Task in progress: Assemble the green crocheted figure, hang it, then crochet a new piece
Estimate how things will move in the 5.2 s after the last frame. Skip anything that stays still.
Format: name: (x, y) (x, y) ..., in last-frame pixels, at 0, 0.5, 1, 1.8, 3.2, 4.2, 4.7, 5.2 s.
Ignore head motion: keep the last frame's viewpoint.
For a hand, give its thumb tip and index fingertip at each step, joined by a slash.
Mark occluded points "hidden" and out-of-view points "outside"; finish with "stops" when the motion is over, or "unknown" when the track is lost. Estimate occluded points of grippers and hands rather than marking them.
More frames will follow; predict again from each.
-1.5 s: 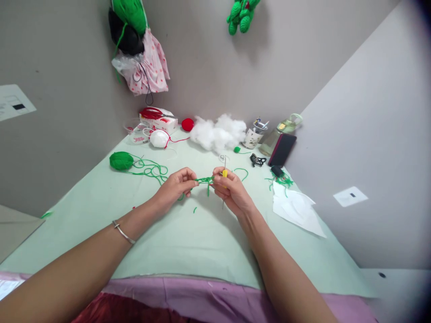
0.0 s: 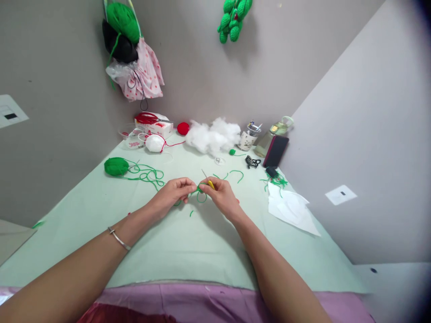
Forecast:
yellow-handled crochet hook: (211, 185) (224, 174) (216, 181) (242, 175) (241, 171) (212, 187) (216, 184) (219, 181)
tangled green yarn strand: (200, 190) (200, 185) (198, 186) (194, 177) (201, 189) (195, 190) (200, 189) (201, 190)
left hand: (200, 187)/(196, 191) (201, 189)/(195, 191) (198, 186)/(193, 189) (189, 179)/(186, 180) (199, 191)/(196, 191) (199, 186)/(195, 189) stops
right hand: (199, 187)/(202, 190) (215, 171)/(214, 176) (202, 183)/(205, 187) (239, 162)/(240, 167) (223, 173)/(222, 168) (196, 191)/(200, 196) (202, 181)/(203, 188) (204, 179)/(209, 187)

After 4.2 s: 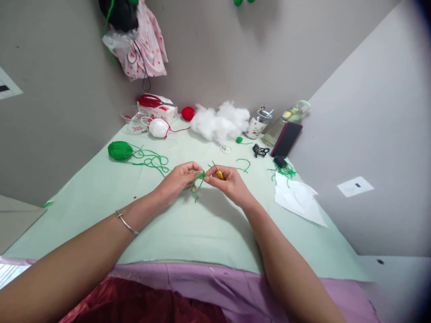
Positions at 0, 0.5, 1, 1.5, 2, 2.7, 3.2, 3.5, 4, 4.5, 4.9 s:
yellow-handled crochet hook: (220, 174) (223, 171) (227, 168) (222, 169) (228, 167) (272, 162) (219, 172) (248, 159) (256, 157) (245, 160) (236, 165)
tangled green yarn strand: (201, 177) (207, 176) (207, 177) (202, 178) (201, 172) (197, 163) (200, 168) (199, 160) (209, 155) (206, 171) (208, 176)
left hand: (206, 172)/(202, 176) (206, 171)/(204, 174) (207, 171)/(203, 176) (205, 171)/(204, 172) (203, 167)/(200, 168) (197, 162)/(193, 164) (201, 166)/(198, 168) (200, 164)/(194, 166) (182, 156)/(183, 152) (203, 175)/(202, 171) (207, 172)/(202, 174)
right hand: (203, 177)/(207, 183) (209, 168)/(210, 175) (211, 165)/(216, 174) (208, 170)/(206, 169) (214, 166)/(216, 171) (269, 146)/(264, 151) (207, 172)/(207, 166) (235, 153)/(233, 160) (243, 151)/(240, 155) (233, 154)/(230, 163) (221, 162)/(222, 169)

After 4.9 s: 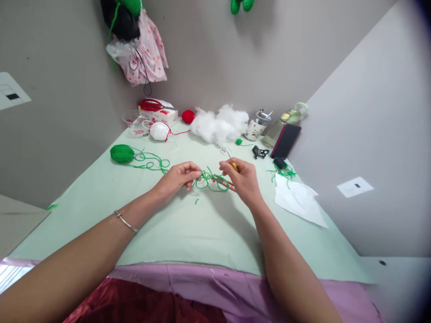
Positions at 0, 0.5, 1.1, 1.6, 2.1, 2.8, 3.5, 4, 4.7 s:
yellow-handled crochet hook: (234, 166) (218, 173) (218, 174) (218, 172) (219, 171) (216, 174) (216, 172) (216, 173) (220, 169)
right hand: (220, 163)/(221, 170) (207, 174)/(207, 180) (207, 177)/(208, 181) (206, 175)/(207, 179) (207, 175)/(208, 178) (204, 174)/(207, 178) (205, 174)/(206, 179) (206, 175)/(207, 180) (210, 166)/(209, 177)

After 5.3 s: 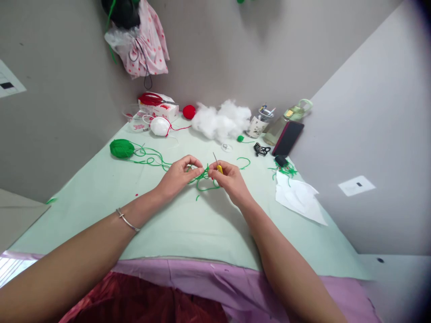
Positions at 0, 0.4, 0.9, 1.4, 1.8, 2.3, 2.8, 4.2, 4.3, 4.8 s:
right hand: (209, 171)/(210, 174) (207, 173)/(209, 176) (209, 168)/(212, 172) (208, 170)/(211, 172) (210, 168)/(214, 170) (214, 167)/(217, 167) (213, 168)/(217, 168) (205, 175)/(207, 173) stops

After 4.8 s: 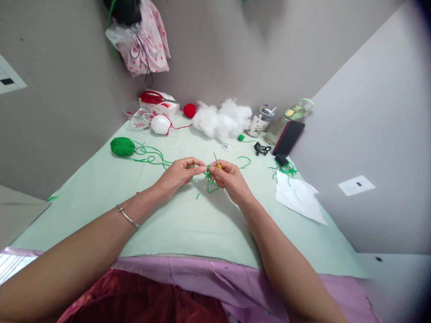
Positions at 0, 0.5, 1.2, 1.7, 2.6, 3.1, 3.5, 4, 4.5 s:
yellow-handled crochet hook: (220, 167) (222, 166) (247, 164) (245, 156) (225, 165) (230, 162) (232, 165) (247, 157) (243, 164)
tangled green yarn strand: (208, 174) (209, 173) (202, 165) (205, 168) (207, 168) (209, 166) (212, 166) (230, 160) (227, 156)
left hand: (209, 168)/(205, 170) (207, 170)/(204, 173) (198, 165)/(192, 165) (202, 168)/(198, 169) (206, 168)/(201, 171) (202, 165)/(198, 168) (202, 166)/(197, 169) (198, 160)/(196, 165) (178, 148)/(173, 156)
right hand: (209, 167)/(210, 172) (211, 166)/(212, 169) (242, 153)/(235, 150) (234, 156)/(233, 152) (210, 166)/(213, 169) (219, 160)/(222, 162) (226, 157)/(225, 159) (241, 147)/(240, 160) (244, 145)/(232, 162)

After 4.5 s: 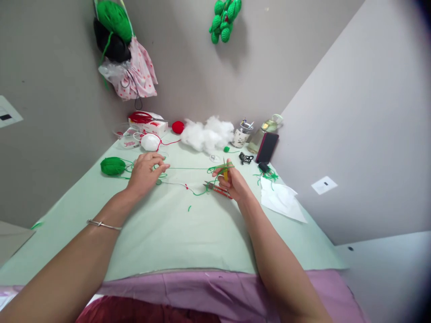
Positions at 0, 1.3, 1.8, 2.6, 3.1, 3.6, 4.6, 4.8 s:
yellow-handled crochet hook: (227, 175) (220, 173) (214, 179) (209, 180) (243, 169) (254, 165) (238, 166) (212, 179)
tangled green yarn strand: (213, 169) (195, 173) (176, 170) (180, 169) (185, 166) (194, 173) stops
left hand: (167, 164)/(163, 172) (188, 173)/(187, 172) (169, 160)/(164, 161) (172, 158)/(173, 161) (177, 167)/(174, 170) (187, 179)/(186, 179) (187, 174)/(185, 188) (191, 176)/(194, 181)
right hand: (226, 158)/(218, 173) (208, 172)/(207, 171) (206, 179)/(202, 185) (199, 182)/(199, 187) (242, 156)/(239, 161) (253, 154)/(251, 145) (226, 162)/(226, 162) (200, 178)/(203, 185)

